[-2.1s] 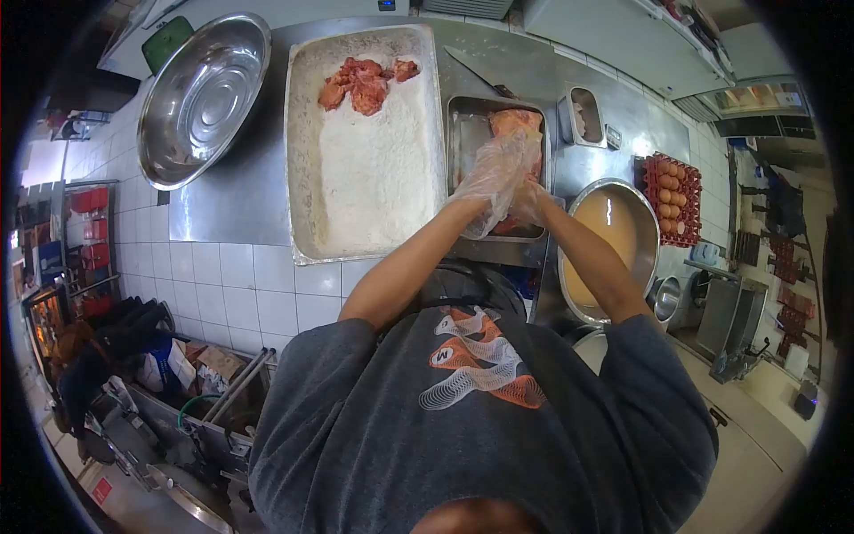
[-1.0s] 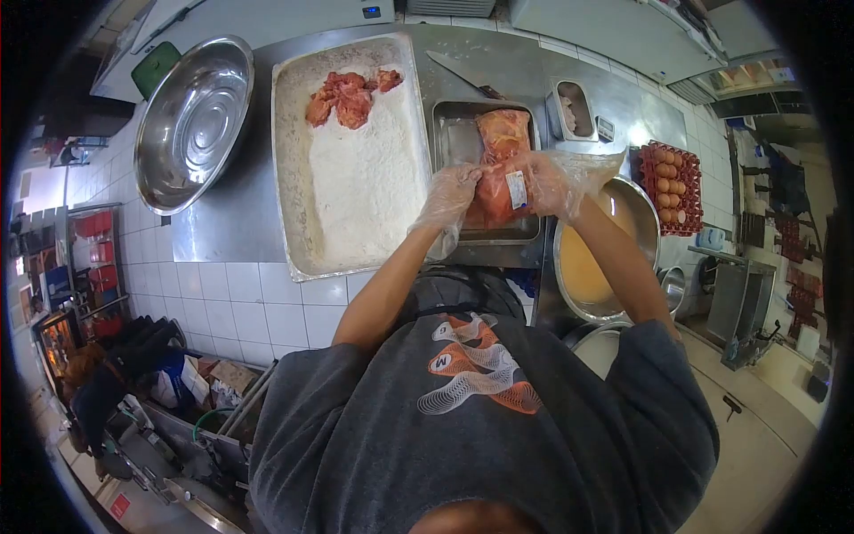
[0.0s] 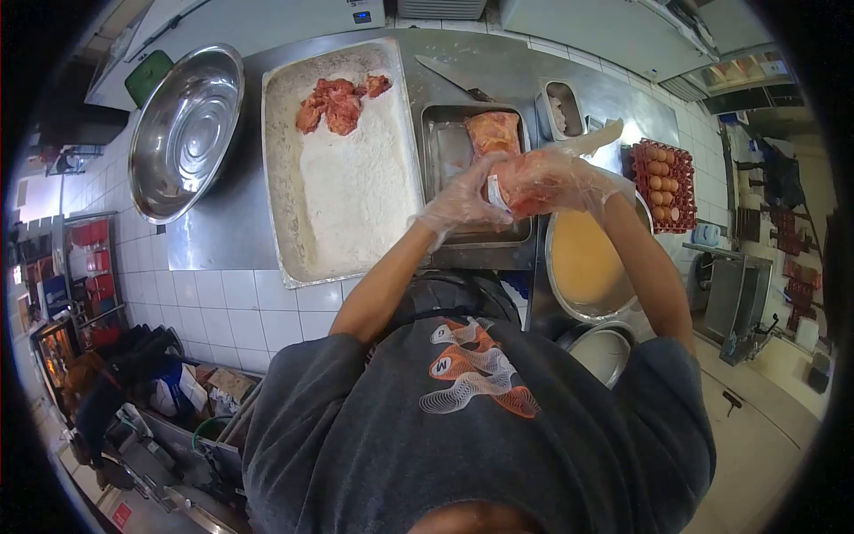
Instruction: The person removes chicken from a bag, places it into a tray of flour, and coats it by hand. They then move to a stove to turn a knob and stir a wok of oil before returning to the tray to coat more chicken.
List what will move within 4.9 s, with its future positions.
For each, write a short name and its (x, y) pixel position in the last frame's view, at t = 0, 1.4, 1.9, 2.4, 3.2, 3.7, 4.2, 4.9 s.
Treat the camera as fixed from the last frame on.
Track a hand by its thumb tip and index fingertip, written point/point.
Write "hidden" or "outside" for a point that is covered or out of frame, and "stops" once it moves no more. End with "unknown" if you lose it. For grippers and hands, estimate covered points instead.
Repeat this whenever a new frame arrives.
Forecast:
clear plastic chicken bag: (531, 180) (504, 180) (498, 171) (451, 178) (107, 309) (110, 227) hidden hidden
clear plastic chicken bag: (494, 136) (494, 136) (494, 136) (494, 136) (494, 136) (494, 136) (494, 136) (525, 152)
handful of raw chicken: (527, 184) (358, 90) (347, 91) (333, 112) hidden hidden hidden hidden
left hand: (512, 217)/(504, 159) (501, 192)/(501, 186) (502, 195)/(500, 191) (456, 224)/(451, 210) (116, 310)/(115, 308) (120, 218)/(121, 218) (109, 228)/(110, 225) (498, 165)/(497, 152)
right hand: (529, 205)/(521, 193) (338, 73)/(349, 87) (343, 80)/(345, 75) (338, 53)/(340, 45) (259, 176)/(282, 138) (236, 173)/(262, 150) (399, 183)/(390, 168) (466, 199)/(467, 178)

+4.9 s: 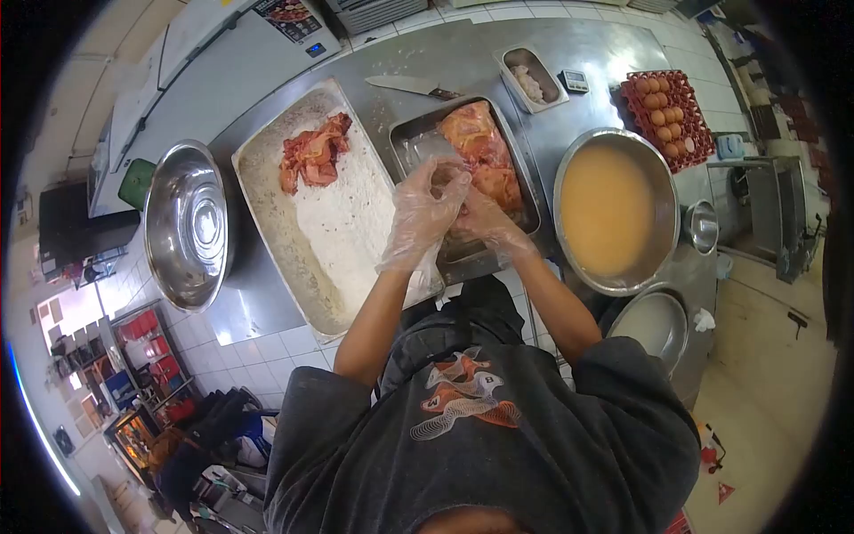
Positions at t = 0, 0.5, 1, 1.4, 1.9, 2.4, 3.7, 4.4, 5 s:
clear plastic chicken bag: (483, 158) (457, 135) (457, 135) (476, 125) (497, 111) (493, 122) (511, 287) (555, 185) (559, 212)
kitchen knife with dark handle: (415, 87) (415, 87) (409, 82) (416, 52) (471, 48) (475, 45) (534, 130) (518, 99) (548, 88)
left hand: (461, 181)/(455, 167) (425, 210)/(414, 199) (488, 217)/(470, 207) (456, 121)/(435, 138) (470, 106)/(478, 114) (467, 118)/(472, 119) (464, 216)/(470, 204) (540, 209)/(534, 207) (483, 182)/(485, 173)
right hand: (455, 215)/(450, 192) (430, 136)/(426, 105) (438, 85)/(424, 70) (440, 66)/(422, 47) (497, 75)/(487, 51) (503, 76)/(498, 52) (549, 180)/(552, 145) (543, 139)/(538, 109) (564, 134)/(565, 101)

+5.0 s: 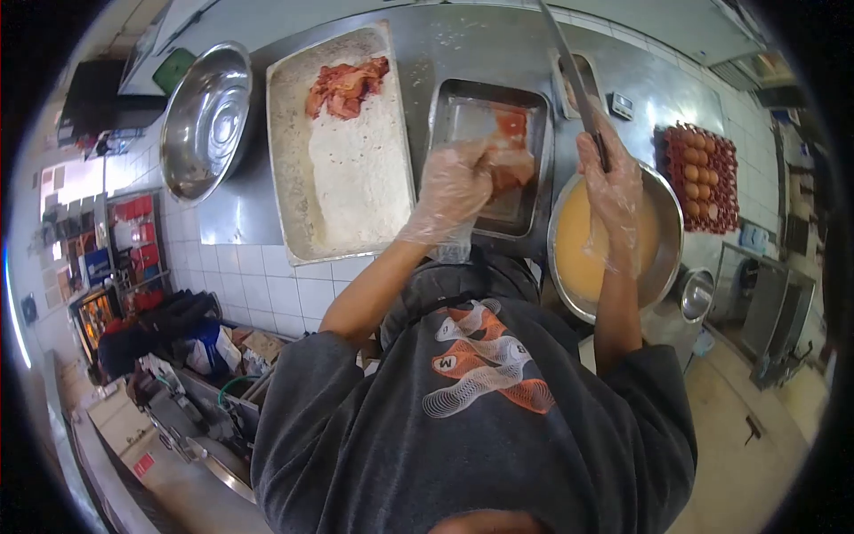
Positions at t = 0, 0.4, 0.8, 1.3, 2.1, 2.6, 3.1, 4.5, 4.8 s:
clear plastic chicken bag: (502, 167) (509, 157) (498, 153) (510, 156) (524, 155) (492, 151) (514, 149) (490, 154) (487, 166)
kitchen knife with dark handle: (578, 88) (581, 135) (571, 208) (540, 202) (526, 166) (517, 146) hidden (481, 59) (481, 59)
left hand: (485, 156)/(490, 149) (510, 145)/(495, 137) (500, 108)/(502, 99) (521, 121)/(521, 116) (526, 147)/(530, 142) (494, 115)/(498, 116) (516, 116)/(515, 120) (485, 155)/(488, 153) (466, 151)/(477, 151)
right hand: (579, 137)/(593, 108) (587, 192)/(605, 159) (593, 276)/(594, 250) (574, 267)/(566, 232) (527, 210)/(519, 178) (544, 188)/(535, 164) (545, 134)/(531, 111) (519, 50)/(510, 33) (514, 184)/(498, 168)

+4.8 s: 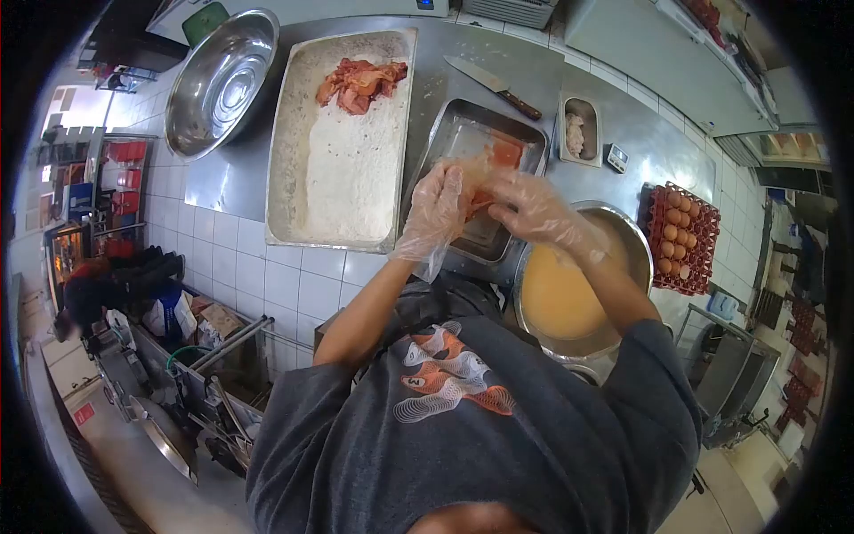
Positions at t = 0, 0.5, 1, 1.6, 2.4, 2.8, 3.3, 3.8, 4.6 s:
clear plastic chicken bag: (475, 187) (471, 183) (462, 199) (469, 200) (458, 197) (455, 196) (457, 192) (455, 197) (432, 200)
handful of raw chicken: hidden hidden hidden hidden hidden hidden hidden (466, 220) (356, 85)
left hand: (460, 169)/(470, 171) (447, 149)/(468, 152) (402, 129)/(431, 131) (456, 140)/(474, 156) (432, 145)/(452, 157) (433, 142)/(451, 155) (441, 146)/(460, 159) (431, 140)/(452, 150) (405, 142)/(432, 148)
right hand: (496, 209)/(486, 191) (495, 218)/(488, 214) (506, 234)/(502, 235) (484, 229)/(484, 220) (474, 239)/(467, 222) (458, 226)/(458, 205) (443, 233)/(439, 224) (470, 212)/(454, 204) (339, 73)/(344, 61)

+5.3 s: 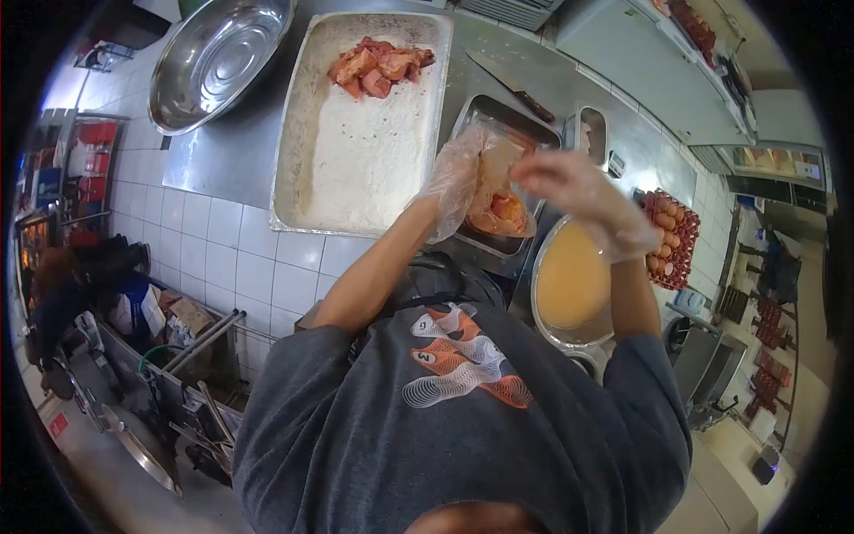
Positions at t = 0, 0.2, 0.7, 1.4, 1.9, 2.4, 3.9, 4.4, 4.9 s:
handful of raw chicken: hidden hidden hidden (533, 178) (400, 56) (387, 71) hidden hidden hidden
left hand: (482, 132)/(504, 145) (509, 148)/(524, 164) (503, 139)/(515, 150) (478, 134)/(496, 149) (461, 139)/(486, 146) (468, 132)/(499, 145) (504, 126)/(512, 140) (505, 122)/(510, 132) (503, 121)/(507, 128)
right hand: (525, 182)/(515, 171) (510, 225)/(504, 215) (482, 221)/(478, 206) (545, 189)/(535, 168) (389, 47)/(386, 44) (483, 59)/(468, 53) (492, 213)/(481, 199) (496, 197)/(489, 188) (512, 202)/(502, 200)

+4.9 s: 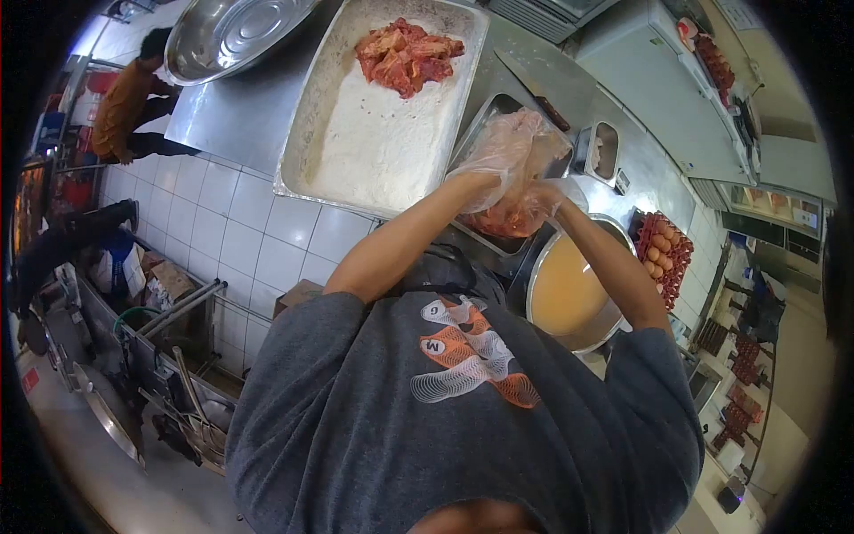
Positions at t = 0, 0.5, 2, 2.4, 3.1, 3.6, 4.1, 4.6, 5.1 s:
clear plastic chicken bag: (523, 184) (522, 186) (509, 177) (500, 172) (498, 162) (519, 177) (533, 168) (534, 167) (522, 156)
handful of raw chicken: (510, 216) (511, 215) (531, 69) (410, 40) (402, 47) hidden hidden hidden hidden
left hand: (532, 118)/(533, 126) (534, 121)/(536, 130) (491, 111)/(503, 122) (491, 116)/(503, 128) (485, 113)/(497, 120) (519, 130)/(526, 142) (535, 128)/(533, 135) (540, 117)/(536, 125) (523, 109)/(523, 119)
right hand: (518, 202)/(508, 199) (510, 210)/(500, 202) (536, 53)/(524, 45) (414, 21)/(408, 15) outside/(423, 2) (509, 197)/(506, 190) (498, 181)/(504, 165) (504, 183)/(509, 165) (521, 204)/(519, 192)

